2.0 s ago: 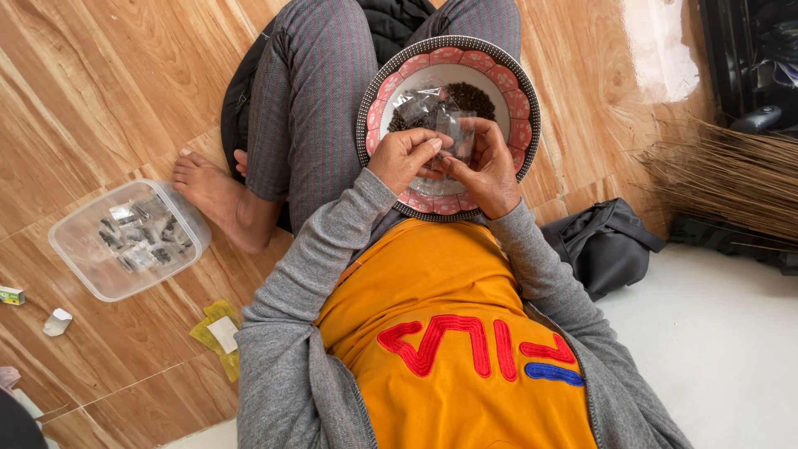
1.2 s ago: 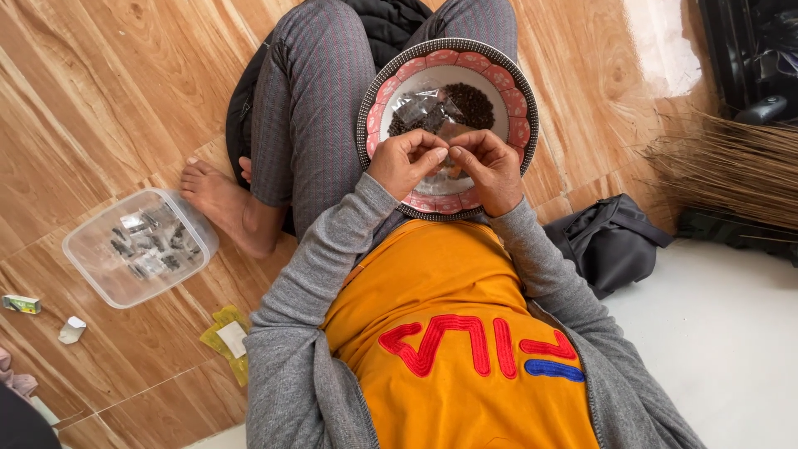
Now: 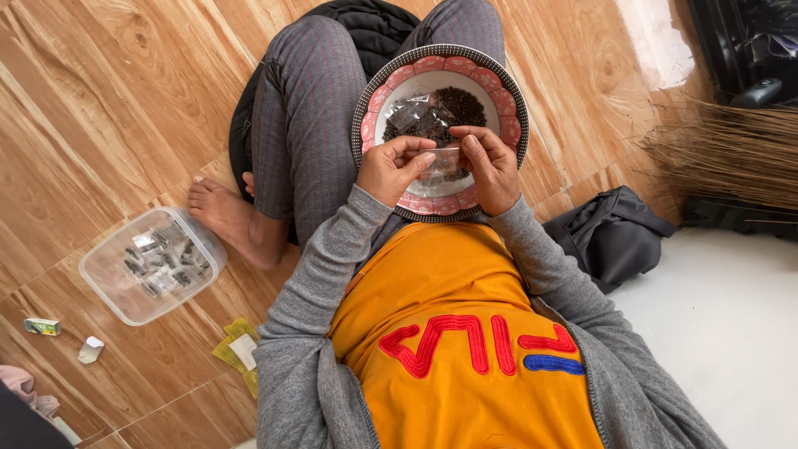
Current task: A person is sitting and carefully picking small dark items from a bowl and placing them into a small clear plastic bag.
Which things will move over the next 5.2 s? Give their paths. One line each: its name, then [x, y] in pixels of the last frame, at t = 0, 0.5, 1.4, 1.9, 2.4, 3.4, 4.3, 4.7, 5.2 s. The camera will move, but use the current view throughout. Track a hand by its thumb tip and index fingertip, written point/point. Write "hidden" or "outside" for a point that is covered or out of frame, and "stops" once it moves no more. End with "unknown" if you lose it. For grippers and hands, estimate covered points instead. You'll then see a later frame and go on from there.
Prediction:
left hand: [434, 156]/[432, 143] [436, 156]/[436, 143] [442, 152]/[442, 153] [447, 143]/[441, 148] [428, 141]/[434, 147] [443, 146]/[442, 134] [447, 150]/[443, 141] [442, 154]/[443, 148] [447, 156]/[448, 153]
right hand: [468, 138]/[453, 129] [441, 152]/[440, 145] [454, 154]/[453, 158] [460, 150]/[458, 158] [459, 149]/[456, 154] [458, 145]/[457, 140] [451, 144]/[451, 144] [454, 145]/[454, 146] [462, 147]/[461, 155]

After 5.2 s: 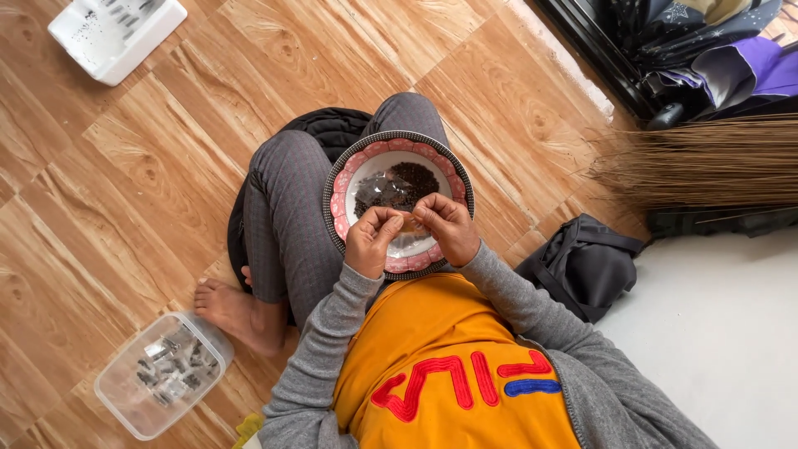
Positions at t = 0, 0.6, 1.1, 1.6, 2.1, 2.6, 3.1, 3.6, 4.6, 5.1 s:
left hand: [401, 216]/[402, 213] [400, 220]/[398, 217] [398, 230]/[401, 230] [397, 228]/[400, 226] [396, 223]/[396, 223] [398, 228]/[395, 214] [392, 224]/[389, 227] [350, 210]/[371, 219] [359, 210]/[371, 215] [390, 229]/[389, 231]
right hand: [414, 206]/[415, 213] [406, 219]/[408, 222] [413, 227]/[417, 238] [424, 225]/[428, 240] [404, 226]/[410, 227] [407, 228]/[411, 235] [406, 227]/[408, 236] [407, 230]/[411, 241] stops

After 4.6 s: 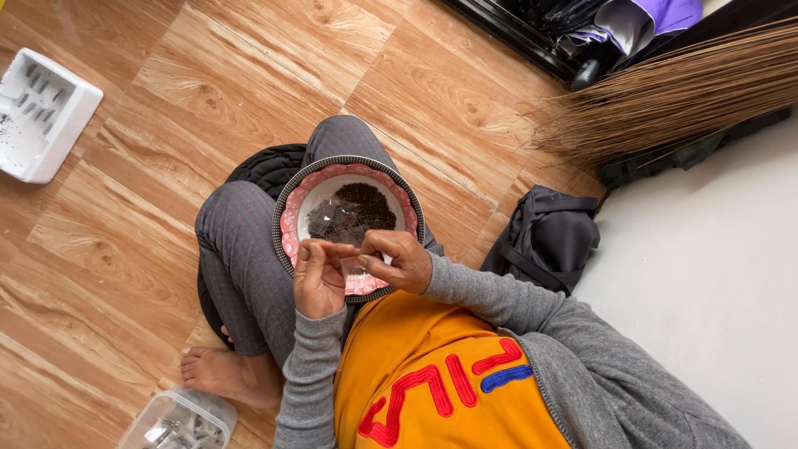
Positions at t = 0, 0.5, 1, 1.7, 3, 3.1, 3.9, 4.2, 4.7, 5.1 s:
pink-rimmed bowl of dark seeds: [348, 228] [348, 228] [348, 228] [348, 228] [348, 228] [348, 228] [348, 228] [348, 228] [348, 228] [372, 222]
small clear plastic bag: [354, 266] [356, 264] [360, 261] [354, 264] [361, 264] [361, 265] [365, 264] [357, 264] [358, 255] [239, 336]
left hand: [310, 246]/[325, 247] [347, 255]/[347, 257] [350, 255]/[356, 244] [343, 254]/[345, 255] [351, 258]/[356, 253] [354, 259]/[356, 254] [348, 258]/[352, 256] [341, 248]/[357, 247] [345, 255]/[343, 246] [234, 353]/[228, 348]
right hand: [358, 256]/[371, 264] [355, 257]/[366, 264] [358, 251]/[371, 258] [354, 254]/[369, 261] [361, 255]/[376, 260] [361, 255]/[375, 261] [369, 251]/[372, 258] [367, 248]/[376, 255] [382, 221]/[379, 232] [402, 210]/[408, 186]

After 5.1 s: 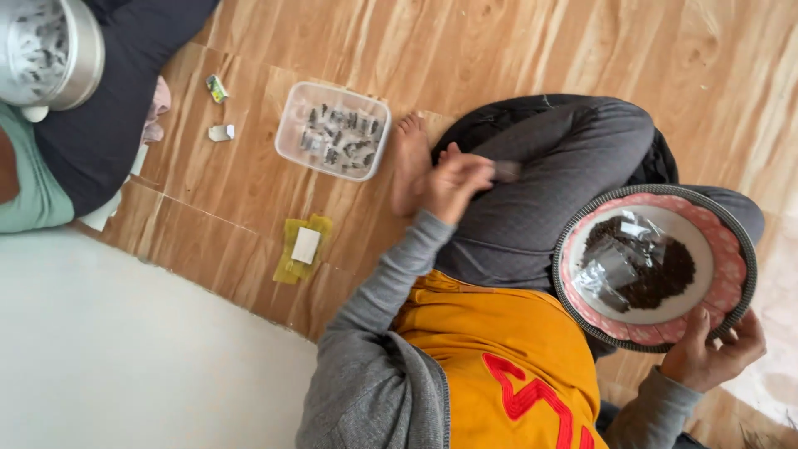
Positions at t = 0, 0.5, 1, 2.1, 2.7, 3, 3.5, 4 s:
pink-rimmed bowl of dark seeds: [655, 268] [661, 258] [665, 261] [662, 259] [645, 272] [642, 262] [619, 256] [624, 255]
small clear plastic bag: [504, 171] [339, 139] [356, 133] hidden hidden hidden hidden hidden
left hand: [486, 171]/[486, 163] [343, 139]/[343, 133] [357, 142]/[361, 133] [401, 169]/[414, 159] [430, 125]/[416, 94] [517, 131]/[523, 110] [628, 218]/[627, 218] [621, 253]/[627, 256]
right hand: [703, 306]/[744, 310] [697, 297]/[720, 304] [702, 299]/[727, 306] [702, 298]/[719, 310] [694, 308]/[709, 315] [701, 291]/[717, 292] [675, 282]/[692, 282] [640, 285]/[654, 273]

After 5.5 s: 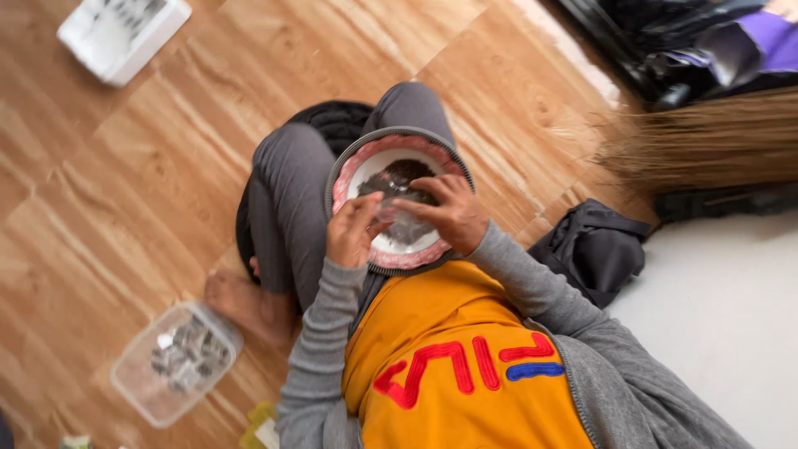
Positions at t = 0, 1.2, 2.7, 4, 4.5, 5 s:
small clear plastic bag: [394, 215] [401, 216] [376, 202] [387, 205] [390, 212] [400, 222]
left hand: [369, 204]/[375, 194] [396, 222]/[385, 198] [372, 209]/[346, 188] [390, 220]/[371, 193] [393, 227]/[379, 196] [405, 244]/[398, 207]
right hand: [416, 216]/[394, 204] [414, 224]/[415, 220] [404, 233]/[399, 234] [423, 219]/[415, 215] [425, 222]/[414, 213] [426, 221]/[422, 215]

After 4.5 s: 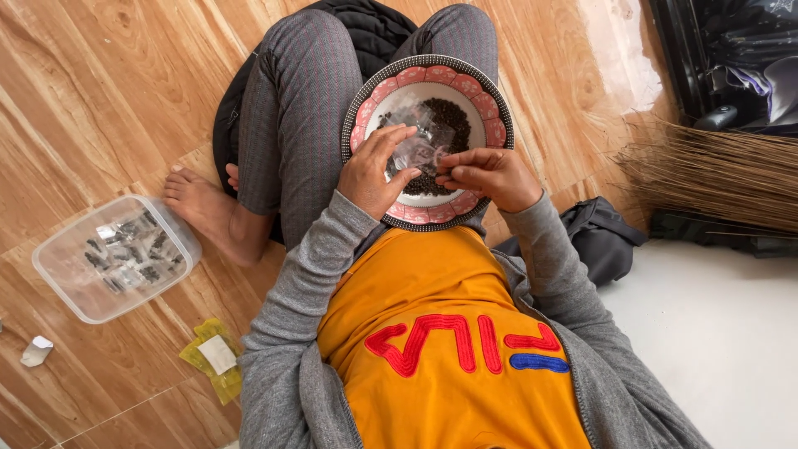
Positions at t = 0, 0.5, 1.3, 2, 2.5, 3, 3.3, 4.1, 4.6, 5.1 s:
small clear plastic bag: [420, 152] [427, 166] [427, 173] [421, 155] [424, 157] [429, 163] [426, 157] [419, 146] [415, 140] [422, 146]
left hand: [419, 170]/[416, 130] [424, 192]/[432, 149] [431, 195]/[439, 156] [433, 177]/[418, 130] [421, 156]/[421, 154] [428, 155]/[428, 152] [422, 153]/[422, 149] [402, 142]/[402, 131] [388, 135]/[393, 130] [406, 144]/[415, 139]
right hand: [454, 173]/[443, 160] [460, 174]/[458, 165] [453, 171]/[444, 168] [432, 151]/[428, 151] [435, 156]/[435, 141] [432, 159]/[439, 142] [447, 149]/[444, 134] [464, 143]/[459, 129] [464, 145]/[459, 139] [455, 145]/[437, 147]

